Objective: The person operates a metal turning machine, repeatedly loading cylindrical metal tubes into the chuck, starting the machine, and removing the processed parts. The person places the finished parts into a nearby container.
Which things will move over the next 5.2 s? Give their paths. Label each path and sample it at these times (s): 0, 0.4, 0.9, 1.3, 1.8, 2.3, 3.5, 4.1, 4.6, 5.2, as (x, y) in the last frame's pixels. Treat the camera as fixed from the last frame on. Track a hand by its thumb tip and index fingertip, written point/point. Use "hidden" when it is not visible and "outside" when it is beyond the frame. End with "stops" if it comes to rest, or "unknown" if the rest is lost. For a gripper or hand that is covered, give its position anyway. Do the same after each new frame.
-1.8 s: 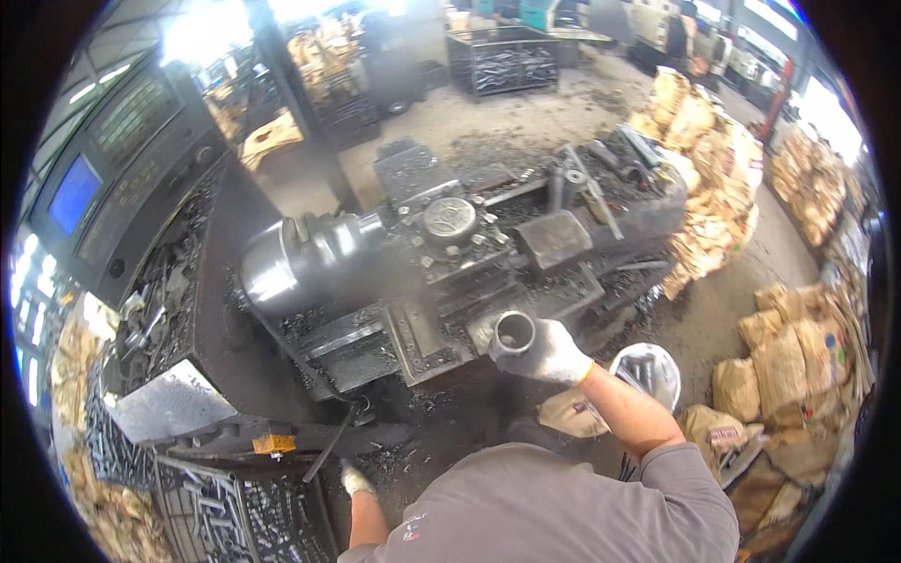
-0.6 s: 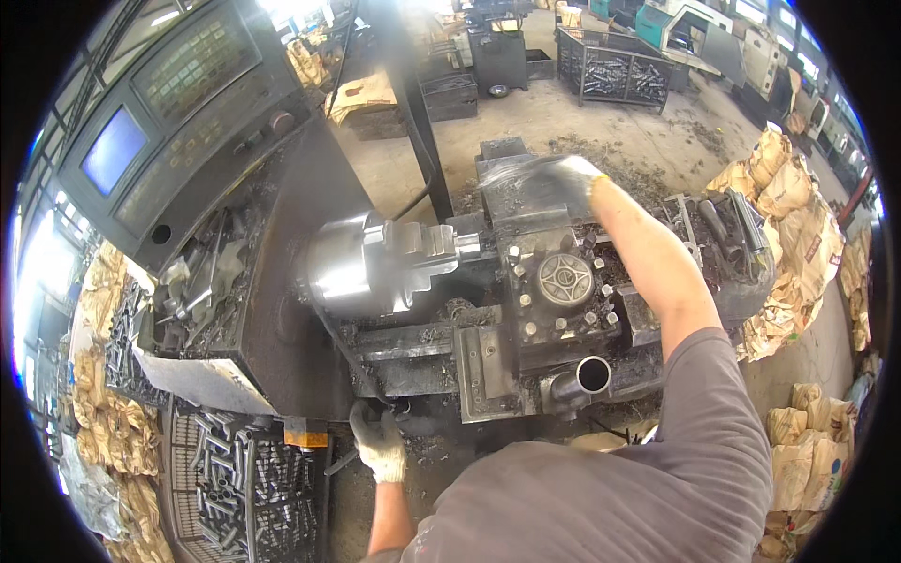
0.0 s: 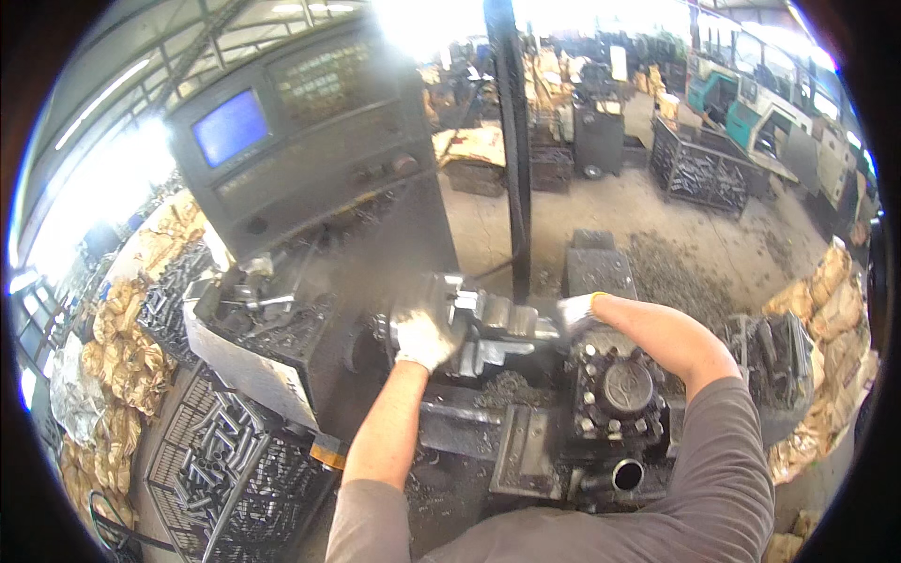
flared steel tube: (614, 477) (614, 477) (614, 477) (614, 477) (614, 477) (607, 480) (593, 308) (548, 328) stops
flared steel tube: (546, 328) (564, 329) (578, 420) (521, 487) outside hidden hidden hidden hidden hidden
steel half sleeve: hidden hidden (560, 331) (502, 453) (475, 481) (514, 519) hidden hidden hidden hidden
steel half sleeve: hidden hidden (579, 341) (508, 445) (523, 462) (523, 462) hidden hidden hidden hidden
left hand: (456, 316)/(445, 279) (452, 319)/(438, 281) (510, 413)/(506, 341) (524, 462)/(521, 446) (472, 450)/(496, 461) (510, 488)/(534, 499) (433, 445)/(440, 434) (310, 468)/(327, 477) (313, 453)/(292, 442) (454, 328)/(442, 302)
right hand: (557, 349)/(560, 336) (598, 345)/(597, 318) (559, 430)/(561, 398) (509, 502)/(526, 487) outside (585, 493)/(602, 473) (600, 323)/(589, 300) (563, 358)/(561, 334) (590, 376)/(587, 346) (541, 521)/(531, 495)

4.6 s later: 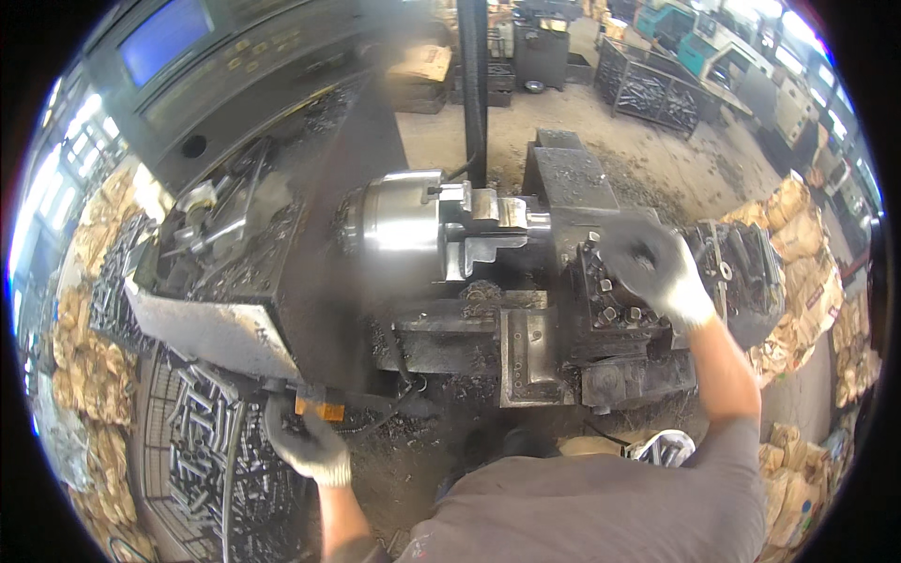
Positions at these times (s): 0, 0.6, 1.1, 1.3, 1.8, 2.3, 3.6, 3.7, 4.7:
flared steel tube: hidden hidden hidden hidden hidden hidden (193, 501) (202, 521) hidden
left hand: (302, 407)/(276, 400) (447, 224)/(429, 195) outside outside outside (247, 538)/(242, 538) (209, 517)/(200, 519) (223, 539)/(214, 539) unknown
right hand: (608, 263)/(601, 232) (573, 431)/(558, 404) outside outside outside (203, 469)/(202, 461) (184, 494)/(178, 489) (196, 517)/(190, 512) unknown

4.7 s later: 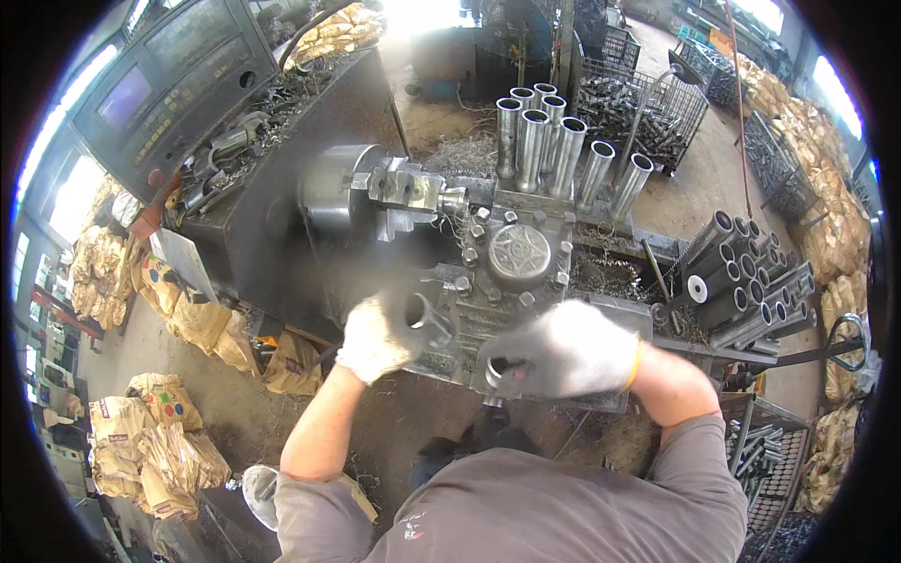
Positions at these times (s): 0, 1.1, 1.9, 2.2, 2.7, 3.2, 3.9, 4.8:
flared steel tube: (427, 321) (450, 310) stops
flared steel tube: (453, 198) (479, 208) (403, 358) (431, 375) (475, 362) (358, 365) (419, 183) (462, 196)
steel half sleeve: hidden hidden (396, 352) (397, 371) (372, 365) (345, 358) (433, 201) hidden
steel half sleeve: hidden hidden (421, 351) (444, 352) (441, 351) (437, 351) (450, 184) hidden
left hand: (432, 321)/(422, 293) (374, 205)/(351, 165) (405, 342)/(413, 329) (389, 345)/(408, 342) (494, 382)/(480, 343) (322, 325)/(364, 332) (368, 204)/(368, 157) (263, 351)/(268, 359)
right hand: (511, 370)/(487, 337) (483, 229)/(492, 226) (394, 375)/(409, 362) (430, 412)/(434, 393) (509, 408)/(519, 357) (452, 394)/(460, 381) (454, 220)/(449, 164) (463, 221)/(468, 201)

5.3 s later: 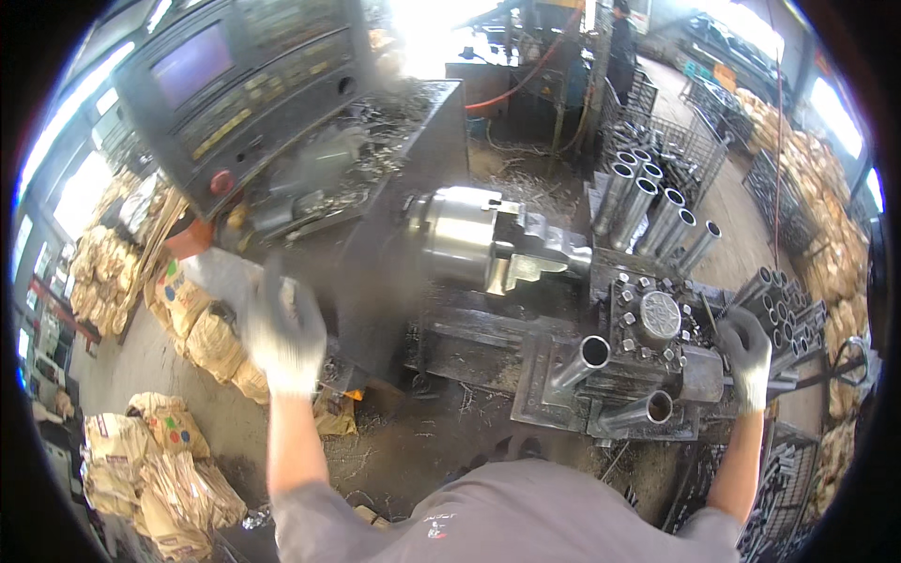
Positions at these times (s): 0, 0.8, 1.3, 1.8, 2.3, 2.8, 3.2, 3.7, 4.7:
flared steel tube: (638, 412) (638, 417) outside hidden hidden hidden hidden hidden hidden
left hand: (294, 282)/(267, 255) (469, 508)/(459, 502) outside outside outside unknown
right hand: (724, 326)/(727, 311) (647, 432)/(652, 392) outside outside unknown

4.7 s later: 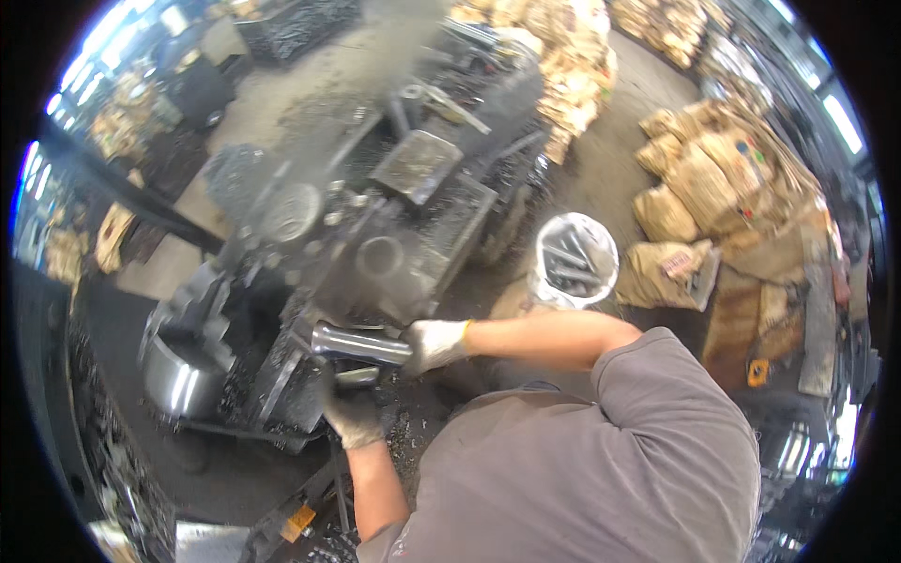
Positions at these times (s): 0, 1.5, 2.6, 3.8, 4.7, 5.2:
flared steel tube: (380, 262) (284, 370) (224, 263) (231, 261) (231, 261) hidden
steel half sleeve: (355, 376) (281, 373) hidden hidden hidden hidden
left hand: (327, 366)/(337, 348) (256, 392)/(268, 356) (329, 542)/(333, 525) (85, 353)/(52, 356) (508, 398)/(499, 384) (591, 426)/(581, 412)
right hand: (419, 372)/(420, 356) (312, 385)/(317, 345) (259, 268)/(249, 257) (459, 291)/(432, 266) (719, 486)/(735, 467) outside

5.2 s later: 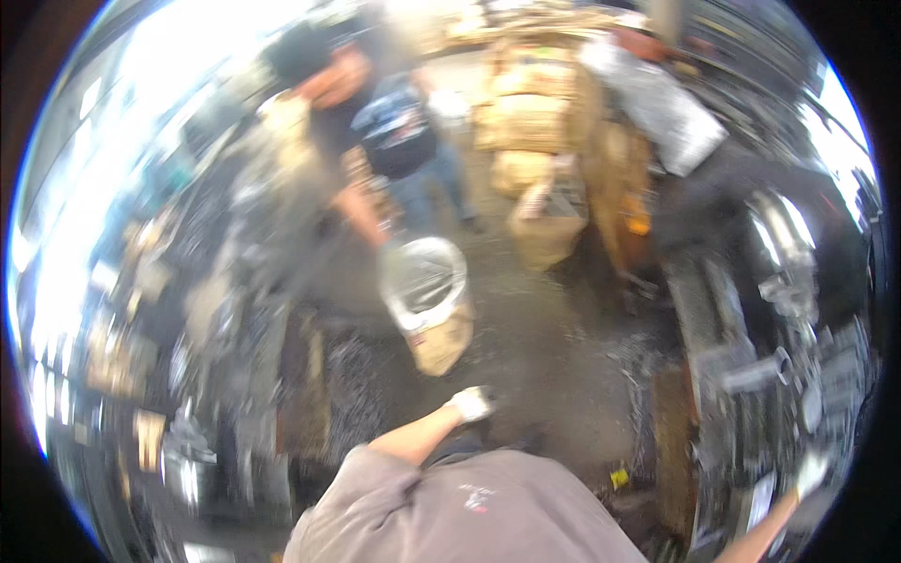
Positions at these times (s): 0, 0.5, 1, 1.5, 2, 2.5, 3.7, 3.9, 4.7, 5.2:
flared steel tube: hidden (805, 323) (805, 323) (805, 323) (805, 323) (805, 323) (805, 323) (805, 331) (802, 356) (826, 378)
left hand: (496, 406)/(489, 400) (565, 272)/(559, 277) (589, 211)/(585, 214) (655, 325)/(645, 333) (664, 326)/(656, 327) (687, 334)/(683, 334) (707, 330)/(710, 326) (706, 316)/(709, 311) (787, 280)/(805, 248) (792, 281)/(805, 250)
right hand: (813, 436)/(827, 419) (821, 412)/(824, 410) (816, 411)/(821, 406) (816, 385)/(815, 377) (824, 371)/(820, 365) (821, 350)/(816, 351) (777, 350)/(769, 327) (806, 294)/(812, 263) (789, 361)/(793, 354) (829, 411)/(841, 390)

